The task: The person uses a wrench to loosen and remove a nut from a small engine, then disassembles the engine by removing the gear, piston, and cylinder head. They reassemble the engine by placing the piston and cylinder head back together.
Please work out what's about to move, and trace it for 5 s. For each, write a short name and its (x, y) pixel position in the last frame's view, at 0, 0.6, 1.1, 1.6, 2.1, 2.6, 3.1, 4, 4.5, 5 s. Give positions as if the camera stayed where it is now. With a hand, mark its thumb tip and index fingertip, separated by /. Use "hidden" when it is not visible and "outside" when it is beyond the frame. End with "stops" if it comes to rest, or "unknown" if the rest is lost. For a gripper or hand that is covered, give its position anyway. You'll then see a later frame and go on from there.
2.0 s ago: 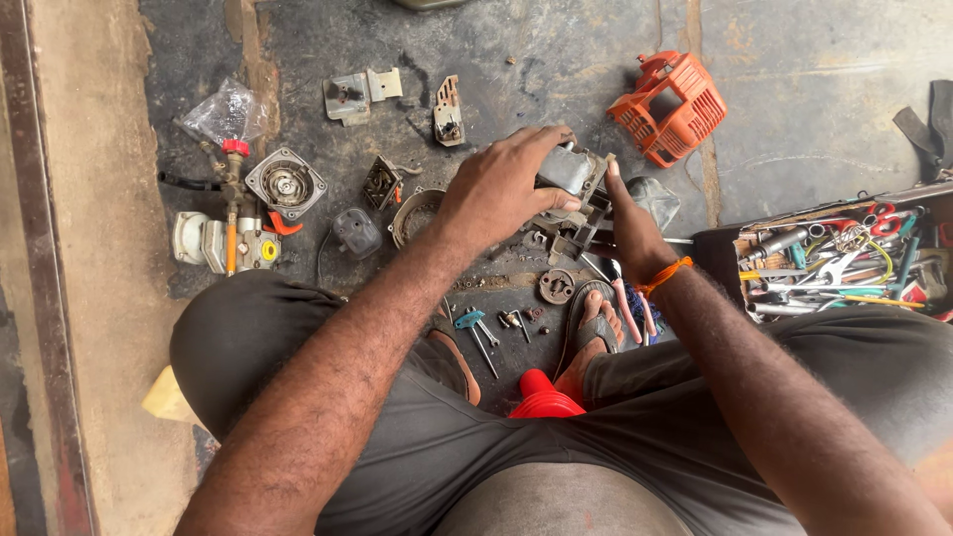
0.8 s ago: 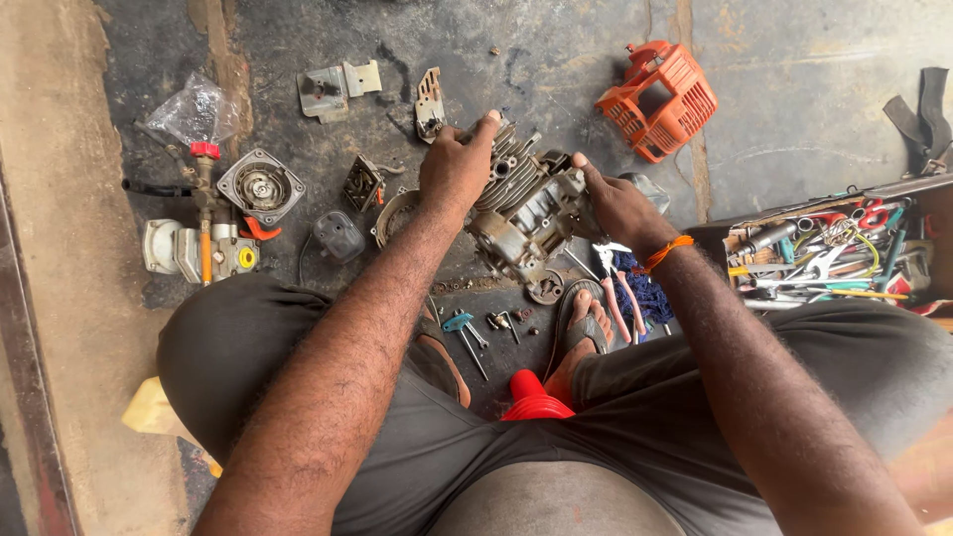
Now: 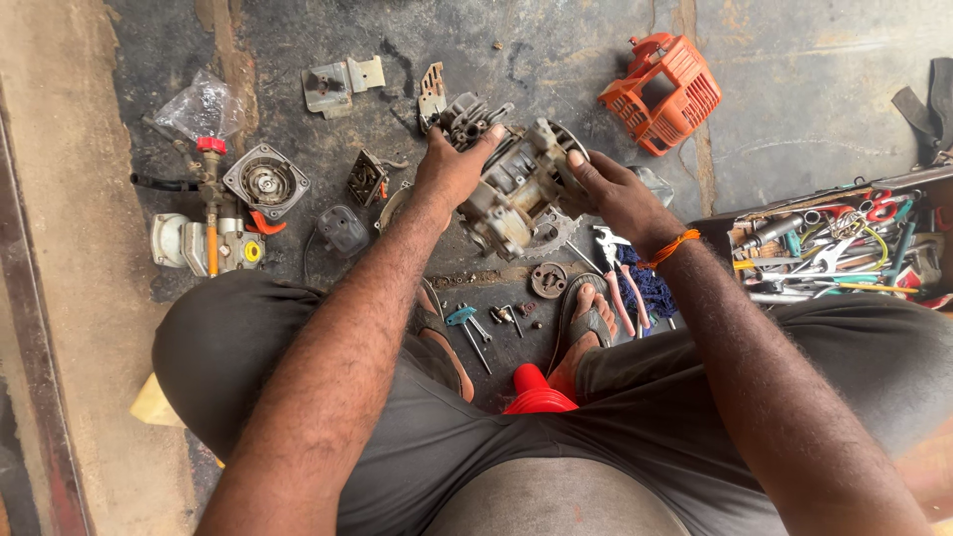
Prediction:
small metal engine block: (509, 179) (496, 171) (491, 172) (498, 172) (523, 178) (538, 178) (560, 191) (558, 198) stops
left hand: (498, 128)/(428, 129) (456, 133)/(413, 152) (452, 133)/(415, 157) (461, 132)/(445, 165) (490, 154)/(447, 165) (507, 158)/(468, 170) (488, 147)/(477, 188) (463, 116)/(469, 147) (508, 107)/(439, 87) (525, 156)/(487, 173)
right hand: (582, 155)/(572, 158) (580, 137)/(559, 139) (577, 139)/(557, 141) (582, 129)/(564, 138) (567, 193)/(584, 142) (593, 176)/(602, 127) (614, 182)/(620, 141) (611, 190)/(616, 143) (618, 169)/(635, 136) (619, 147)/(613, 157)

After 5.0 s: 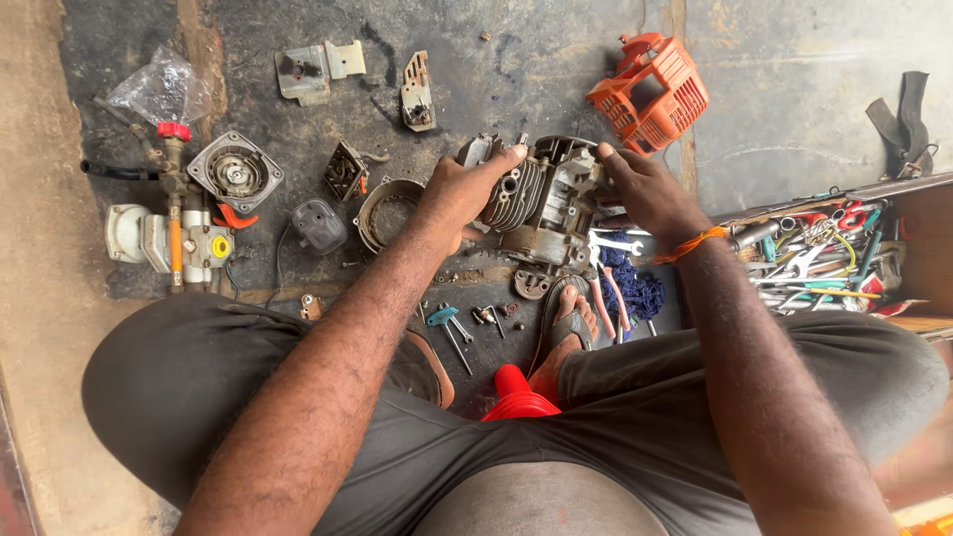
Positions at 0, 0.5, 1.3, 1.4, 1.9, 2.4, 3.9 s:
small metal engine block: (539, 201) (551, 168) (531, 183) (530, 183) (505, 186) stops
left hand: (513, 155)/(472, 169) (526, 151)/(477, 125) (466, 136)/(449, 161) (467, 144)/(450, 165) (433, 151)/(428, 178) (435, 149)/(423, 174) (465, 139)/(406, 139)
right hand: (608, 149)/(600, 158) (645, 135)/(631, 139) (577, 207)/(595, 150) (575, 210)/(594, 158) (586, 179)/(569, 173) (580, 179)/(569, 170) (588, 140)/(573, 162)

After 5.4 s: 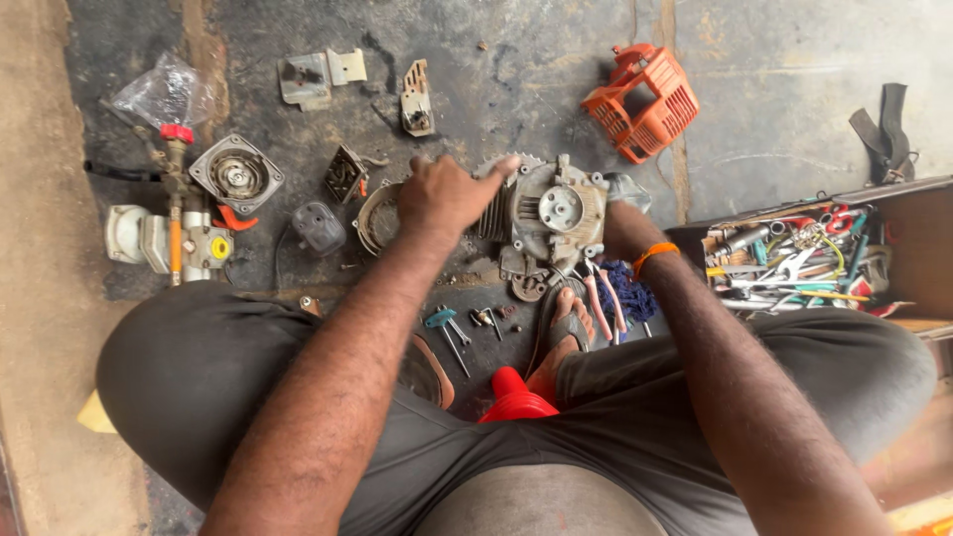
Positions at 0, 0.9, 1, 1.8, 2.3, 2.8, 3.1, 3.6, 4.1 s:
small metal engine block: (543, 211) (529, 180) (528, 180) (477, 188) (419, 167) (431, 162) (427, 158) (455, 171) (518, 178)
T-handle socket wrench: hidden hidden hidden hidden (635, 352) (613, 370) (603, 392) (652, 387) hidden
left hand: (511, 161)/(443, 164) (506, 105)/(439, 110) (505, 105)/(440, 108) (455, 109)/(402, 104) (392, 101)/(347, 121) (409, 99)/(367, 91) (410, 93)/(367, 97) (437, 98)/(385, 86) (497, 94)/(436, 109)
right hand: (588, 250)/(595, 223) (618, 145)/(548, 196) (609, 151)/(548, 199) (627, 362)/(615, 339) (607, 347)/(622, 343) (610, 369)/(622, 364) (591, 394)/(608, 387) (664, 403)/(647, 393) (897, 291)/(875, 288)

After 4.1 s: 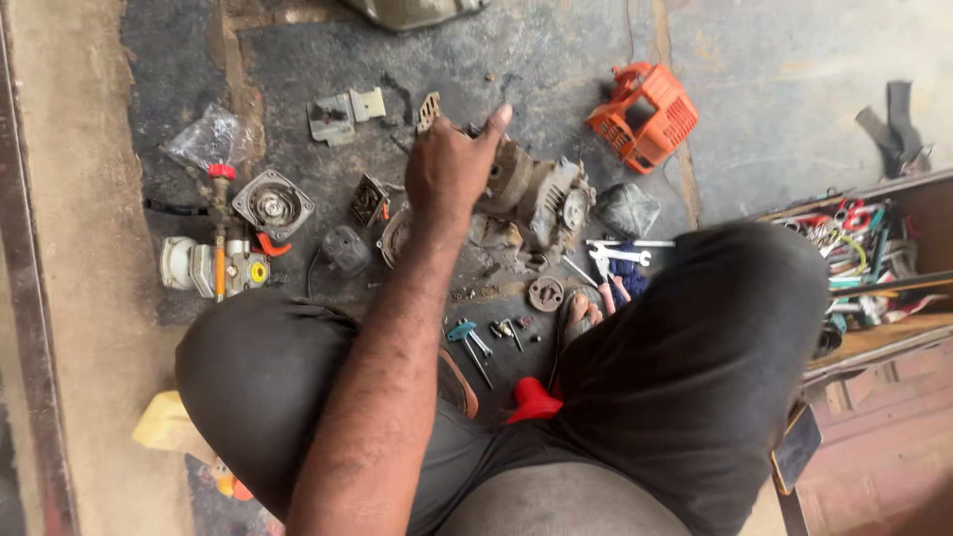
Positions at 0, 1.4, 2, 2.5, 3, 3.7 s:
small metal engine block: (529, 191) (534, 158) (537, 154) (543, 158) (537, 158) (535, 159)
T-handle socket wrench: hidden (803, 146) (664, 226) (713, 235) hidden hidden
left hand: (504, 114)/(450, 133) (507, 63)/(465, 92) (510, 57)/(463, 81) (509, 66)/(472, 93) stops
right hand: (913, 273)/(891, 273) (805, 287)/(803, 238) (697, 288)/(688, 271) (718, 290)/(708, 282) (761, 315)/(752, 294) (786, 315)/(765, 293)

